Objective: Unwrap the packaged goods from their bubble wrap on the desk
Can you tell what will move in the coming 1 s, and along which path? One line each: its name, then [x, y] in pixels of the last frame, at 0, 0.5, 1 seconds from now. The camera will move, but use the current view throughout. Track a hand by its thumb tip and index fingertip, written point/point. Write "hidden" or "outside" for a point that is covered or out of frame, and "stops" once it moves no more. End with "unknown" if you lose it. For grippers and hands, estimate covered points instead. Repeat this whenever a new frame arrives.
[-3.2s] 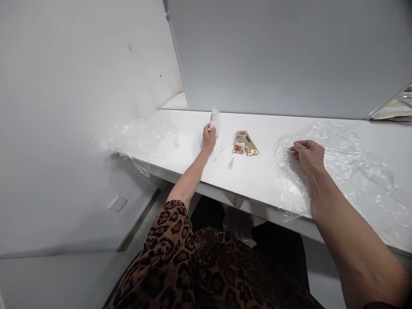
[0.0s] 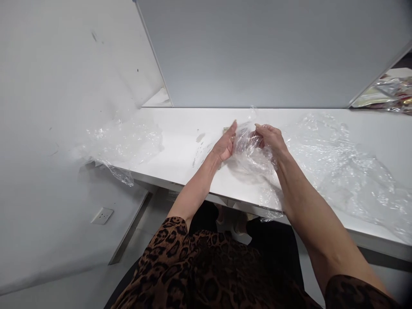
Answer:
small round wrapped sweets: [241, 142] [236, 139] [232, 137]

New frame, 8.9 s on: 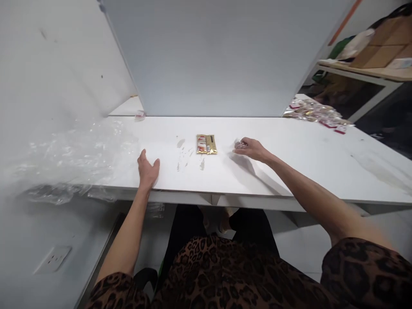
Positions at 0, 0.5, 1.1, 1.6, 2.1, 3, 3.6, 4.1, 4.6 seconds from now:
small round wrapped sweets: [239, 146] [314, 151] hidden hidden hidden hidden hidden hidden hidden
gold snack packet with red and white label: [202, 144] [202, 144] [202, 144] [202, 144] [202, 144] [220, 146] [317, 152] [288, 113] [288, 113]
gold snack packet with black stripe: [211, 144] [211, 144] [211, 144] [211, 144] [214, 139] [222, 144] [323, 151] [289, 112] [289, 112]
left hand: [159, 160]/[145, 149] [159, 160]/[145, 150] [160, 160]/[146, 152] [162, 161]/[151, 150] [164, 160]/[154, 149] [161, 159]/[151, 149] [160, 158]/[145, 148] [161, 160]/[147, 148] [160, 161]/[152, 153]
right hand: [236, 150]/[243, 148] [302, 151]/[312, 155] [289, 120]/[294, 118] [217, 137]/[225, 137] [207, 136]/[210, 134] [225, 149]/[229, 147] [308, 144]/[318, 150] [302, 107]/[307, 109] [236, 154]/[235, 153]

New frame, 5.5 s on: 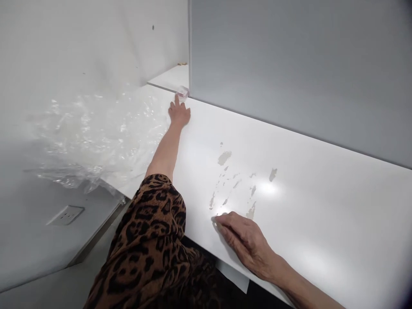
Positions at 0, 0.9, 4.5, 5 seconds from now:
small red and white box: [183, 94] [252, 151] [285, 182] [285, 182]
crumpled heap of clear plastic wrap: [97, 137] [97, 137] [192, 218] [178, 179]
clear plastic bag: [182, 93] [250, 151] [285, 184] [285, 184]
left hand: [190, 108]/[185, 104] [263, 186]/[251, 171] [188, 225]/[186, 182] [161, 197]/[161, 162]
right hand: [224, 230]/[213, 226] [285, 180]/[278, 176] [179, 258]/[199, 183] [147, 182]/[168, 154]

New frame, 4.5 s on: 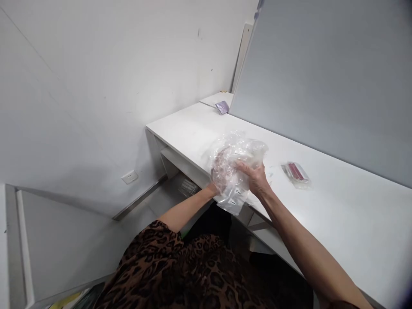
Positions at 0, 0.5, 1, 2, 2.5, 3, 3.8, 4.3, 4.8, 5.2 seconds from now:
small red and white box: [295, 173] [295, 173] [295, 173] [295, 173] [295, 173] [295, 173] [296, 169] [308, 173] [312, 174] [315, 178]
purple box in clear wrap: [222, 107] [222, 107] [222, 107] [232, 139] [247, 149] stops
crumpled heap of clear plastic wrap: [235, 167] [227, 152] [194, 131] [200, 103] [204, 89] [219, 89] stops
clear plastic bag: [297, 175] [297, 175] [297, 175] [297, 175] [297, 175] [297, 175] [294, 169] [310, 171] [315, 171] [315, 165]
left hand: [238, 161]/[233, 151] [222, 153]/[216, 142] [188, 130]/[177, 129] unknown
right hand: [238, 163]/[243, 148] [224, 139]/[225, 135] [216, 121]/[222, 116] [233, 159]/[231, 148] unknown

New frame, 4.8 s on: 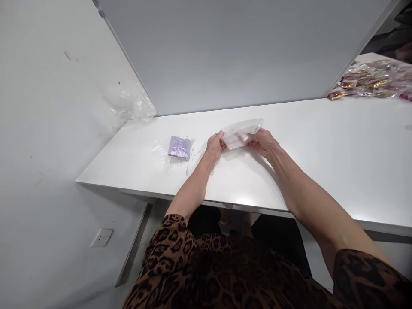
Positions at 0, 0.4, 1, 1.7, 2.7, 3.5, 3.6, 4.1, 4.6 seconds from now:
small red and white box: [241, 137] [244, 139] [236, 136] [233, 141] [243, 144] [239, 143] [239, 144] [256, 133] [274, 132]
clear plastic bag: [241, 133] [237, 129] [231, 130] [233, 150] [238, 160] [234, 158] [234, 159] [235, 156] [195, 125]
left hand: [223, 129]/[226, 130] [235, 132]/[224, 123] [215, 128]/[230, 126] [207, 129]/[220, 129] [227, 136]/[229, 135] [222, 138]/[227, 133] [222, 138]/[227, 133] [219, 140]/[223, 134] [183, 132]/[180, 123]
right hand: [243, 130]/[246, 129] [245, 130]/[250, 131] [244, 135]/[247, 135] [268, 108]/[250, 131] [250, 134]/[252, 129] [237, 146]/[244, 140] [236, 146]/[242, 142] [255, 138]/[258, 133] [268, 134]/[274, 131]

